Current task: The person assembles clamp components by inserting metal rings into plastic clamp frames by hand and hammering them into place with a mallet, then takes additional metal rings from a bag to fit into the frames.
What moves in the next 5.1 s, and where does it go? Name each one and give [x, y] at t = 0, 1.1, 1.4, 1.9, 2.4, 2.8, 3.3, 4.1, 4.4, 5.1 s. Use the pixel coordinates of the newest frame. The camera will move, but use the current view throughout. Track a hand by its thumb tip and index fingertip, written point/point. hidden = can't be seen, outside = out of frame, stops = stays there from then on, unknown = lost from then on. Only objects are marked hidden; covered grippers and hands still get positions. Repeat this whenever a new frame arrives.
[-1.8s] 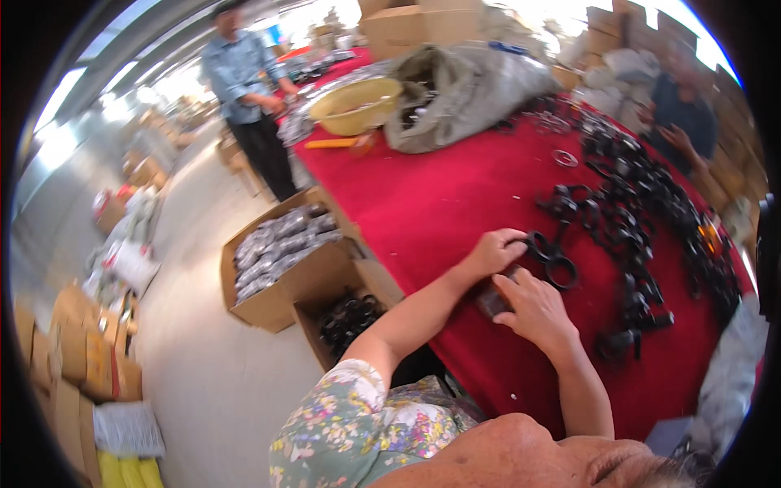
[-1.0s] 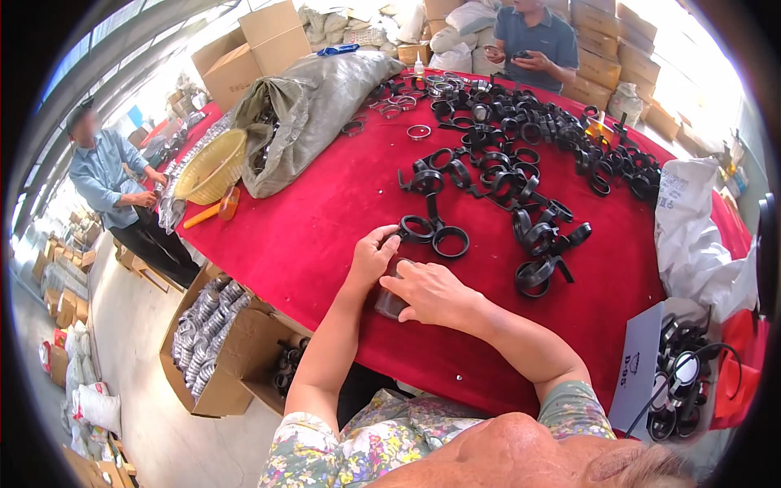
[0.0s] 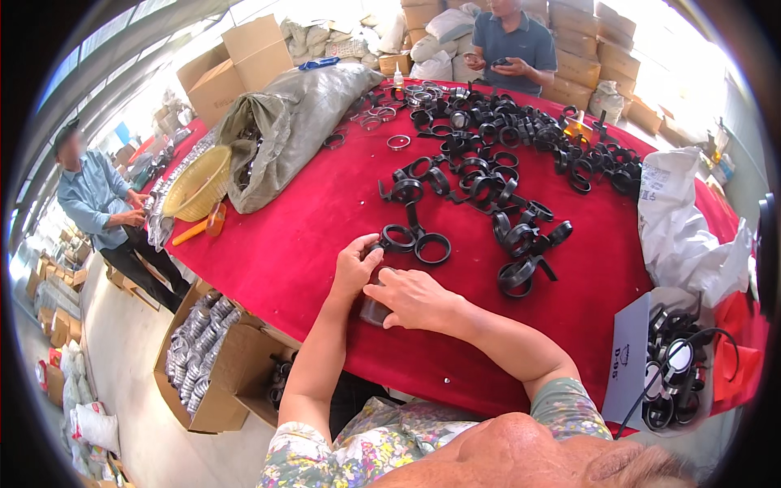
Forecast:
left hand: [380, 250]/[378, 235] [346, 391]/[337, 386] [348, 408]/[339, 408] [346, 389]/[336, 385] [344, 383]/[332, 372] [354, 394]/[347, 394] [345, 385]/[335, 376] [349, 386]/[339, 380] [353, 386]/[345, 385] [362, 386]/[353, 389]

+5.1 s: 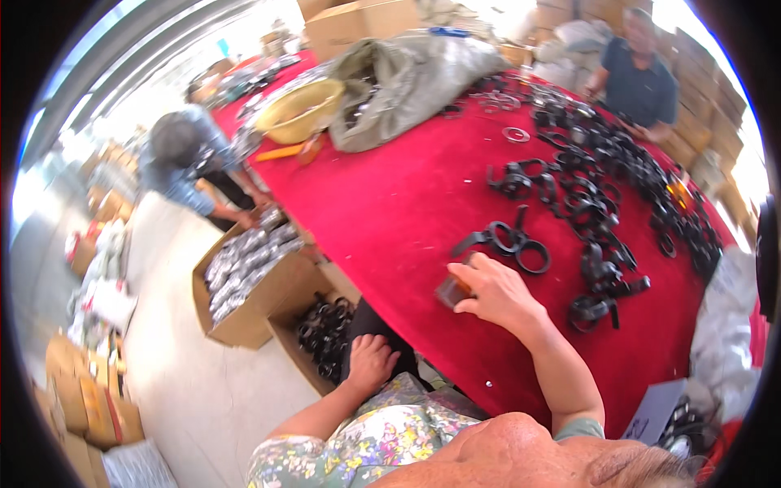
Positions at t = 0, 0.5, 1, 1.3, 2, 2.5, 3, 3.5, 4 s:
grey-green woven sack: [409, 88] [409, 88] [409, 88] [409, 88] [400, 87] [412, 85] [421, 101] [406, 109] [406, 109]
left hand: [398, 356]/[388, 355] [401, 367]/[386, 371] [352, 269]/[345, 282] [365, 210]/[356, 215] [368, 143]/[367, 138] [416, 154]/[417, 154] [439, 144]/[434, 150] [421, 124]/[399, 108] [423, 132]/[415, 128]

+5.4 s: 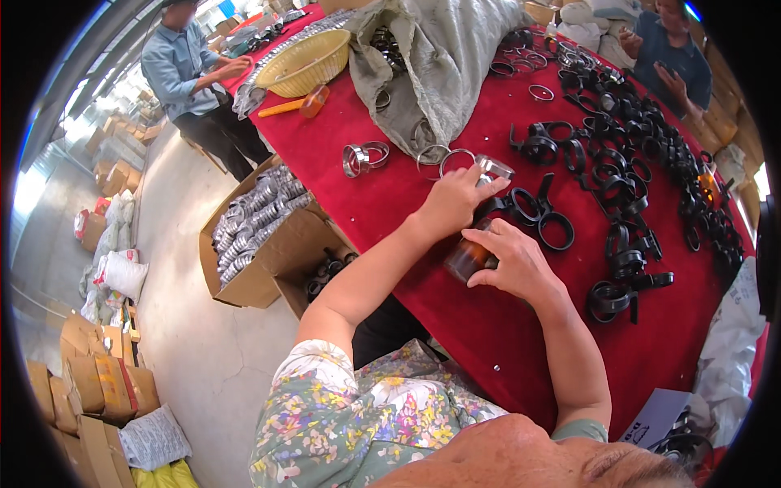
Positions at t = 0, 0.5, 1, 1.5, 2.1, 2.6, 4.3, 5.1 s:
black plastic clamp frame: [555, 231] [555, 231] [555, 231] [555, 231] [555, 231] [555, 231] [555, 231] [553, 198]
bunch of silver metal rings: [473, 168] [485, 206] stops
small bunch of silver metal rings: [364, 157] [362, 153] [446, 178] stops
left hand: [480, 199]/[504, 179] [375, 137]/[350, 123] [442, 156]/[438, 152] [457, 133]/[461, 112] [428, 102]/[431, 98] [423, 118]/[425, 104] [461, 155]/[452, 129] [458, 159]/[445, 135]
right hand: [477, 283]/[471, 234] [475, 282]/[470, 232] [479, 282]/[473, 233] [479, 280]/[476, 236] [468, 279]/[462, 233] [462, 281]/[456, 233] [529, 287]/[533, 259] [558, 239]/[564, 232]

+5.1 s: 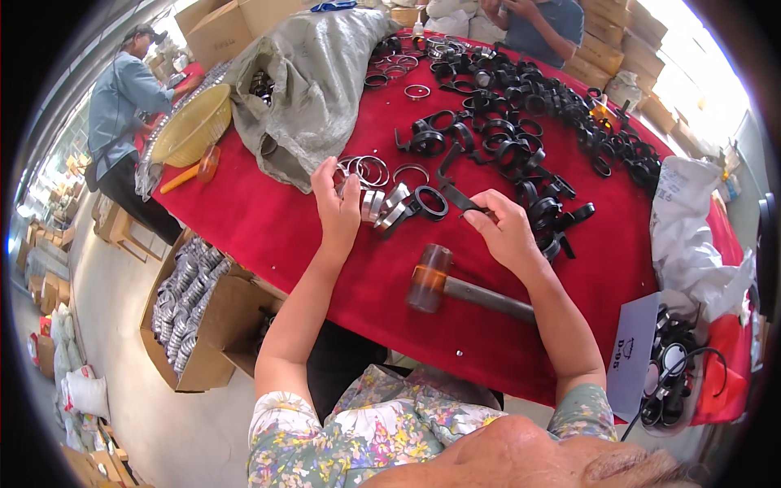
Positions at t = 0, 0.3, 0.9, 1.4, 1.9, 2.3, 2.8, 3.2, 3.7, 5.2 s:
black plastic clamp frame: [454, 181] [440, 211] [341, 237] [360, 238] [353, 234] [346, 237] [354, 227] [357, 234] [364, 237] [386, 242]
black plastic clamp frame: [428, 203] [432, 205] [437, 208] [446, 214] [442, 221] stops
silver metal ring: [410, 178] [410, 178] [410, 178] [410, 178] [416, 174] [414, 184] [402, 250] [404, 253] [419, 259] [437, 267]
left hand: [356, 176]/[338, 157] [434, 229]/[424, 190] [334, 249]/[335, 250] [365, 263]/[354, 246] [355, 259]/[354, 254] [349, 265]/[348, 256] [381, 262]/[370, 243] [384, 263]/[372, 245] [406, 273]/[382, 251] [412, 278]/[398, 255]
right hand: [471, 215]/[475, 207] [463, 206]/[454, 211] [444, 227]/[449, 217] [450, 236]/[458, 229] [430, 184]/[426, 176] [437, 182]/[432, 188] [436, 240]/[422, 238] [436, 271]/[419, 224] [417, 294]/[426, 219] [439, 290]/[431, 231]

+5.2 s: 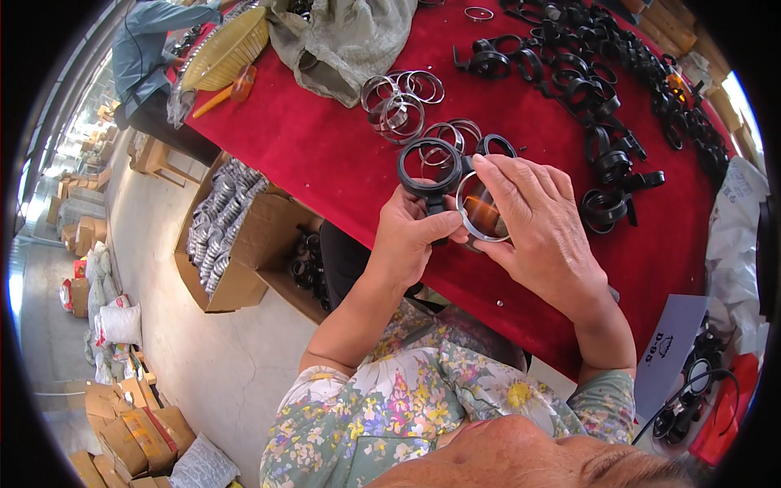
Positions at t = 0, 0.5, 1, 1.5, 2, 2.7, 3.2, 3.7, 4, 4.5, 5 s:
black plastic clamp frame: [430, 168] [475, 196] [484, 239] [496, 241] [490, 242] [473, 232] [478, 223] [484, 224] stops
silver metal ring: [487, 206] [512, 218] [492, 237] [501, 240] [492, 243] [476, 232] [483, 224] [489, 225] stops
left hand: [456, 214]/[443, 185] [470, 248]/[467, 213] [478, 268]/[481, 216] [473, 279]/[482, 233] [463, 279]/[472, 230] [467, 249]/[461, 217] [472, 257]/[474, 215] [467, 265]/[481, 220] stops
right hand: [486, 233]/[484, 162] [524, 241]/[495, 175] [520, 243]/[472, 205] [523, 256]/[478, 205] [511, 256]/[472, 209] [496, 245]/[462, 192] [495, 254]/[470, 185] [502, 252]/[474, 186] [511, 262]/[481, 186] [505, 259]/[480, 189] [505, 254]/[484, 189]

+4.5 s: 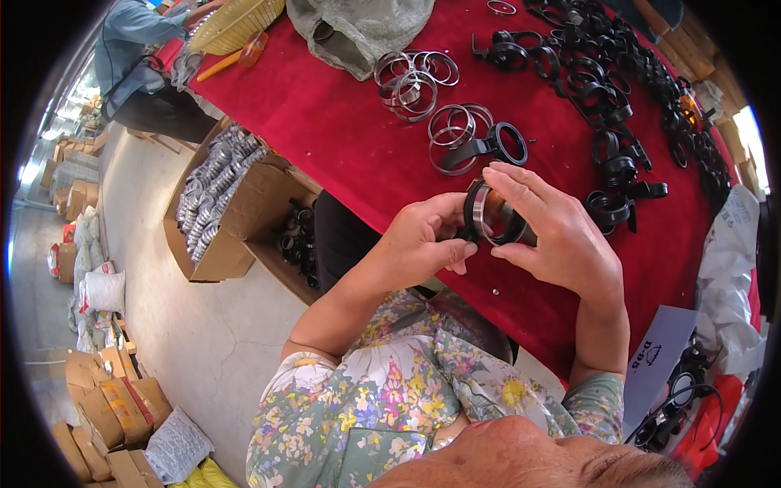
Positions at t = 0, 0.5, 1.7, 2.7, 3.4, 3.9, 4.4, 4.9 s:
black plastic clamp frame: [493, 212] [494, 211] [461, 191] [486, 210] [485, 205] [484, 208] [474, 205] [468, 208]
silver metal ring: [498, 213] [500, 212] [462, 190] [488, 210] [488, 205] [487, 208] [475, 204] [468, 208]
left hand: [471, 251]/[487, 208] [473, 248]/[489, 206] [426, 204]/[453, 183] [468, 251]/[478, 202] [467, 249]/[473, 197] [463, 251]/[470, 198] [441, 191]/[461, 193] [437, 192]/[452, 192]
right hand: [507, 245]/[492, 171] [508, 241]/[495, 172] [487, 205]/[485, 157] [491, 242]/[478, 171] [491, 239]/[481, 166] [490, 241]/[478, 168] [476, 242]/[479, 144] [494, 185]/[478, 176]

